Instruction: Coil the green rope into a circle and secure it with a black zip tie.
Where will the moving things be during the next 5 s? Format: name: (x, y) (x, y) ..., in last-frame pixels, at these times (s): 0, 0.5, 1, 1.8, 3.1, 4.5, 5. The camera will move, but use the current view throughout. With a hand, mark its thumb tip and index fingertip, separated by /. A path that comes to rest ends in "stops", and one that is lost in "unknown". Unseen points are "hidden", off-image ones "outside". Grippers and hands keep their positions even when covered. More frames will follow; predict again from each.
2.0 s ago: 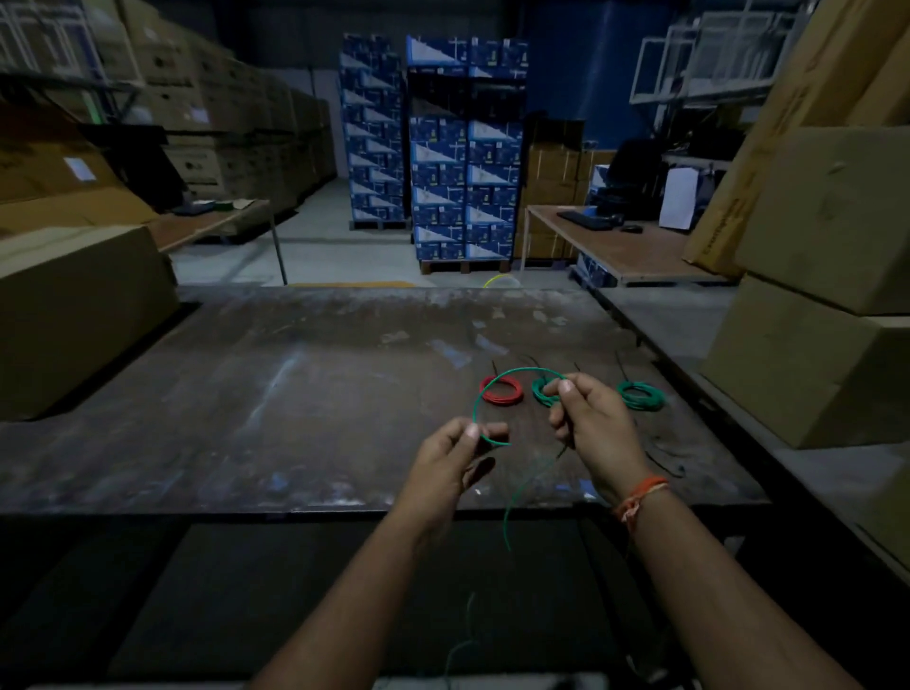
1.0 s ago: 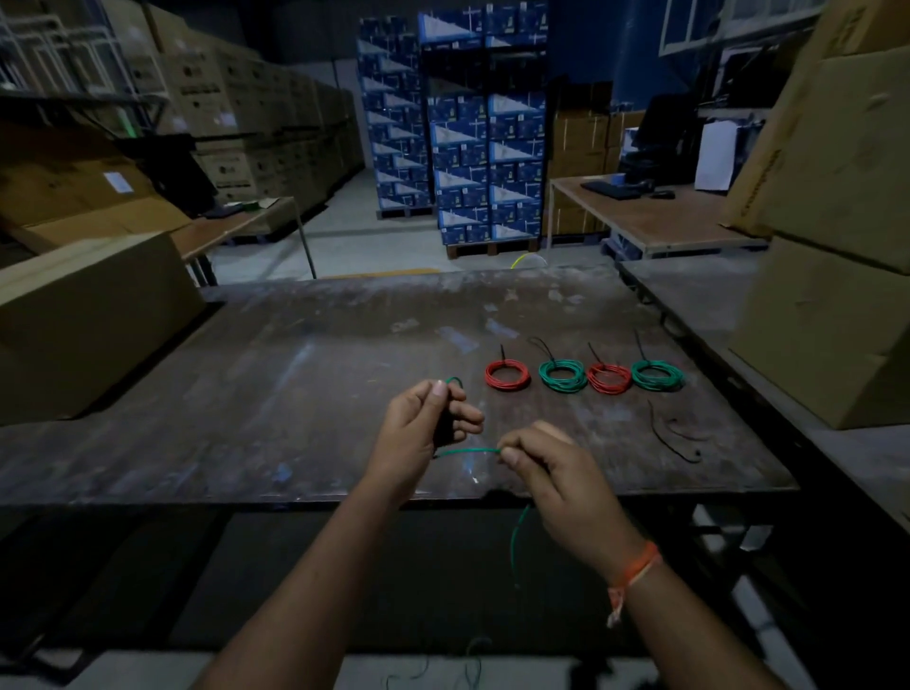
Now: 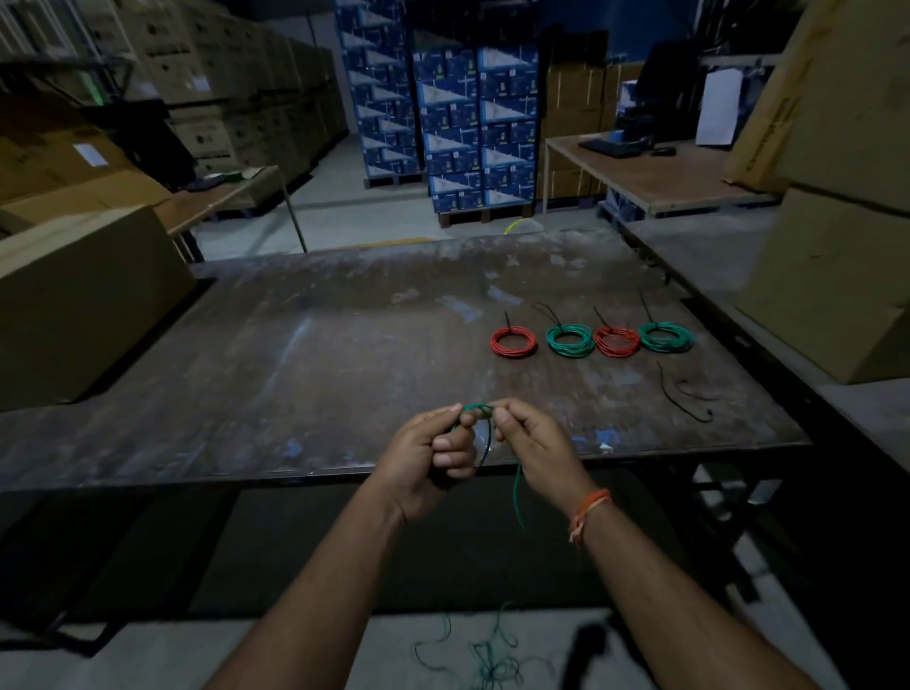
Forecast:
green rope: (478, 420) (482, 424) (473, 434) (423, 441) (379, 433) (354, 422) (330, 437)
left hand: (465, 408)/(470, 421) (457, 418)/(460, 433) (444, 424)/(460, 437) (399, 428)/(410, 436) (352, 420)/(368, 431) (336, 412)/(344, 426) (300, 428)/(305, 435)
right hand: (497, 409)/(481, 417) (497, 401)/(483, 420) (484, 405)/(485, 433) (473, 434)/(467, 456) (382, 399)/(377, 396) (406, 401)/(386, 394) (356, 442)/(346, 455)

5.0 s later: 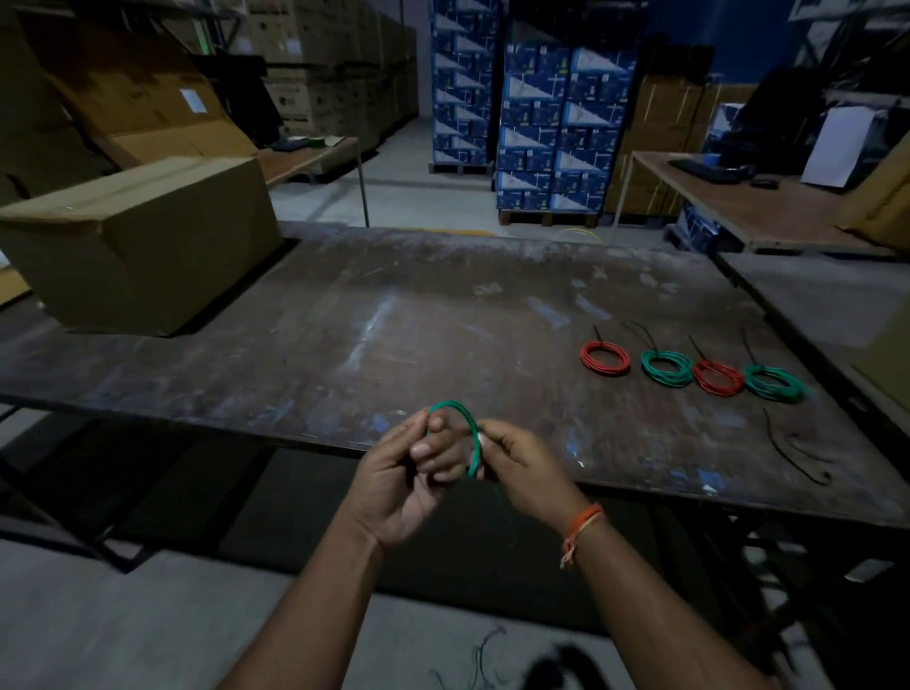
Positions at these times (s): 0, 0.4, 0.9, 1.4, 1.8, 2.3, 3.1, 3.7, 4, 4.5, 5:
green rope: (458, 427) (368, 393) (377, 414) (454, 407) (522, 392) (549, 401) (570, 400) (594, 415) (580, 401) (572, 402) (467, 351)
left hand: (441, 414)/(449, 423) (346, 376)/(343, 373) (374, 384)/(387, 398) (447, 383)/(450, 402) (514, 375)/(525, 388) (549, 384)/(569, 390) (558, 385)/(571, 387) (584, 394)/(591, 405) (558, 382)/(566, 388) (548, 382)/(557, 388) (441, 337)/(447, 337)
right hand: (473, 436)/(458, 446) (480, 465)/(481, 464) (412, 436)/(409, 435) (463, 387)/(465, 376) (538, 377)/(525, 391) (569, 391)/(559, 394) (582, 386)/(571, 395) (607, 404)/(595, 410) (594, 402)/(585, 414) (587, 411)/(579, 431) (574, 443)/(575, 440)

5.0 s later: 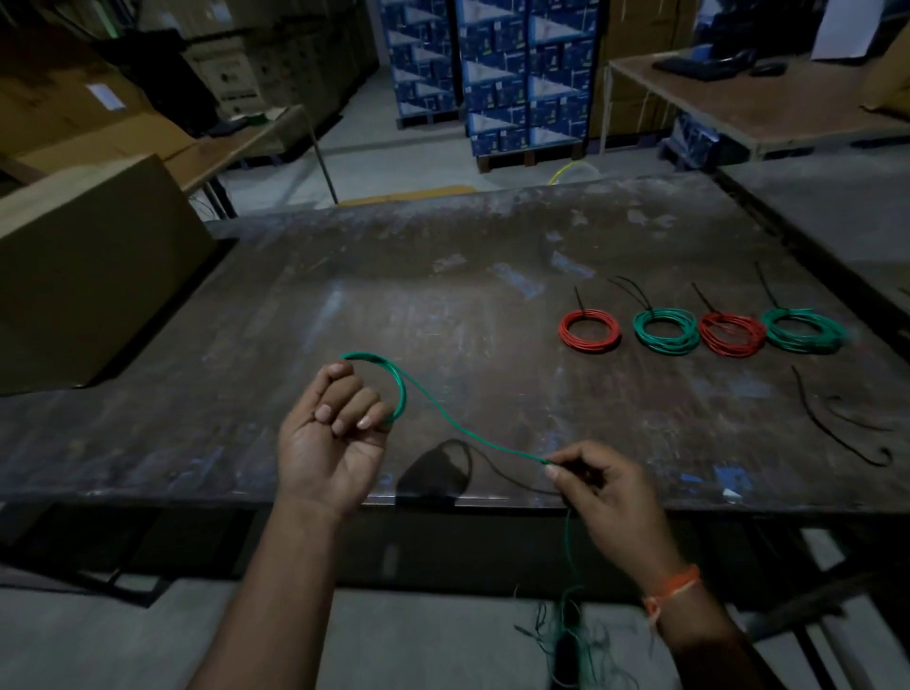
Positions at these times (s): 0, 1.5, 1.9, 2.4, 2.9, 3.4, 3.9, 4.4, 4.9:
green rope: (381, 381) (259, 445) (236, 405) (212, 400) (271, 433) (335, 452) (343, 510) (311, 496) (299, 467)
left hand: (344, 368)/(341, 374) (236, 412)/(233, 442) (196, 388)/(167, 403) (180, 382)/(177, 394) (268, 419)/(285, 452) (265, 439)/(260, 475) (284, 502)/(295, 544) (263, 473)/(277, 510) (252, 446)/(263, 479)
right hand: (547, 471)/(544, 472) (286, 407)/(283, 426) (300, 460)/(299, 476) (315, 480)/(309, 484) (283, 430)/(280, 423) (416, 490)/(399, 496) (417, 527)/(429, 552) (432, 398)/(414, 420) (429, 408)/(414, 419)

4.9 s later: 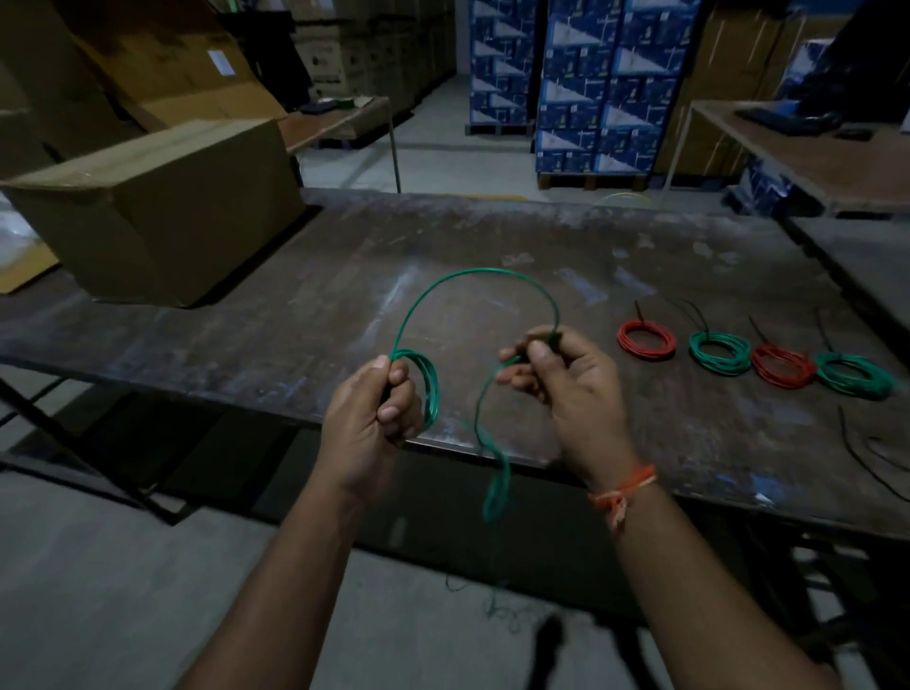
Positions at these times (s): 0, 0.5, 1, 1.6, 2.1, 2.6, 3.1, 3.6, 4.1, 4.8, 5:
green rope: (419, 381) (429, 385) (455, 390) (463, 400) (459, 410) (420, 406) (450, 434) (466, 444) (473, 455) (433, 410) (425, 410)
left hand: (389, 356)/(399, 380) (401, 361)/(411, 384) (426, 367)/(436, 388) (436, 366)/(449, 382) (429, 376)/(439, 390) (394, 376)/(402, 388) (449, 408)/(460, 430) (442, 412)/(445, 441) (458, 414)/(474, 442) (402, 382)/(424, 378) (416, 385)/(445, 379)
right hand: (526, 359)/(514, 364) (538, 446)/(526, 460) (528, 449)/(521, 453) (491, 423)/(488, 395) (484, 433)/(476, 423) (517, 465)/(516, 467) (474, 422)/(460, 406) (484, 419)/(476, 446) (494, 420)/(497, 450) (486, 504)/(476, 518) (464, 501)/(458, 525)

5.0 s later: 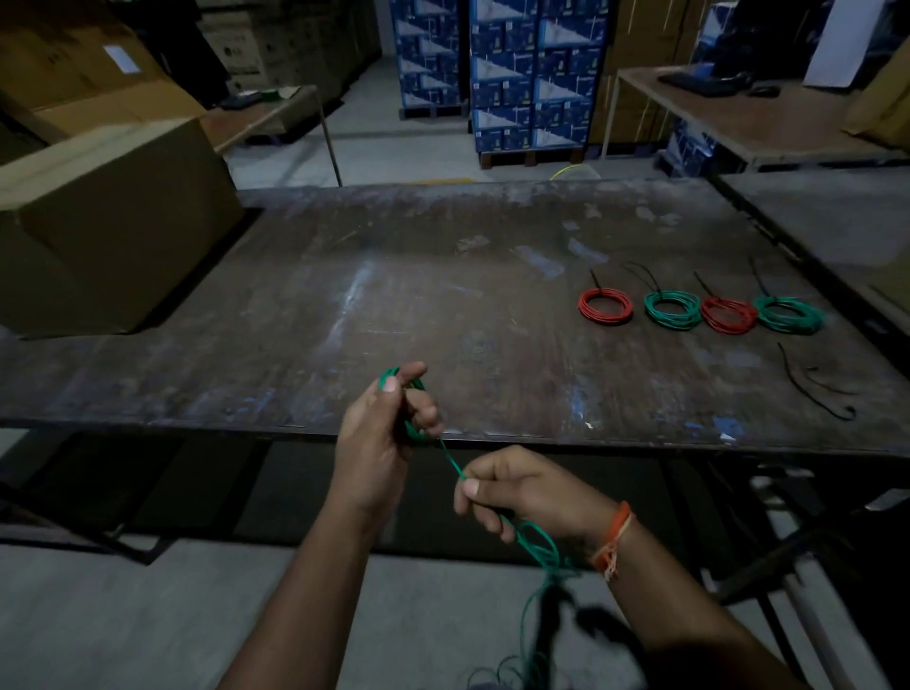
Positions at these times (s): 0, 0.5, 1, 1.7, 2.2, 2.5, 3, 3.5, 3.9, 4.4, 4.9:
green rope: (408, 403) (407, 390) (398, 460) (430, 427) (418, 425) (433, 420) (439, 428) (426, 422) (432, 411) (453, 452) (443, 470)
left hand: (396, 379)/(423, 369) (433, 399)/(435, 378) (348, 393)/(360, 393) (437, 406)/(440, 426) (412, 410)/(412, 452) (433, 407)/(408, 451) (436, 437)/(421, 473) (403, 389)/(408, 431) (426, 397)/(429, 421) (456, 447)/(445, 482) (448, 472)/(429, 505)
right hand: (460, 485)/(456, 510) (487, 435)/(440, 475) (471, 480)/(455, 450) (469, 386)/(466, 388) (443, 438)/(438, 422) (449, 422)/(451, 403) (464, 406)/(463, 389) (472, 427)/(460, 419) (489, 399)/(478, 397) (480, 425)/(459, 412) (494, 416)/(474, 439)

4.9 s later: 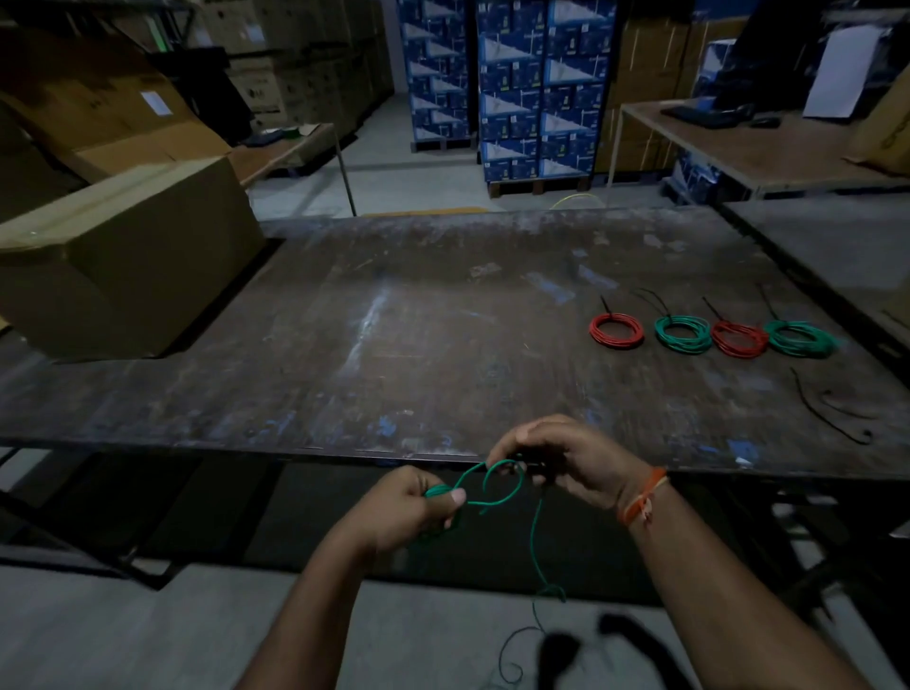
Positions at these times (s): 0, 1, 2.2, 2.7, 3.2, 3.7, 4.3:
green rope: (462, 491) (455, 462) (411, 425) (390, 422) (435, 427) (446, 429) (413, 420)
left hand: (466, 494)/(449, 526) (464, 466)/(455, 489) (392, 402)/(403, 406) (377, 398)/(393, 379) (434, 420)/(451, 433) (417, 406)/(432, 431) (384, 391)/(401, 411)
right hand: (512, 439)/(492, 461) (525, 451)/(504, 451) (496, 447)/(489, 447) (510, 466)/(497, 470) (465, 410)/(458, 396) (462, 391)/(447, 388) (426, 413)/(419, 417)

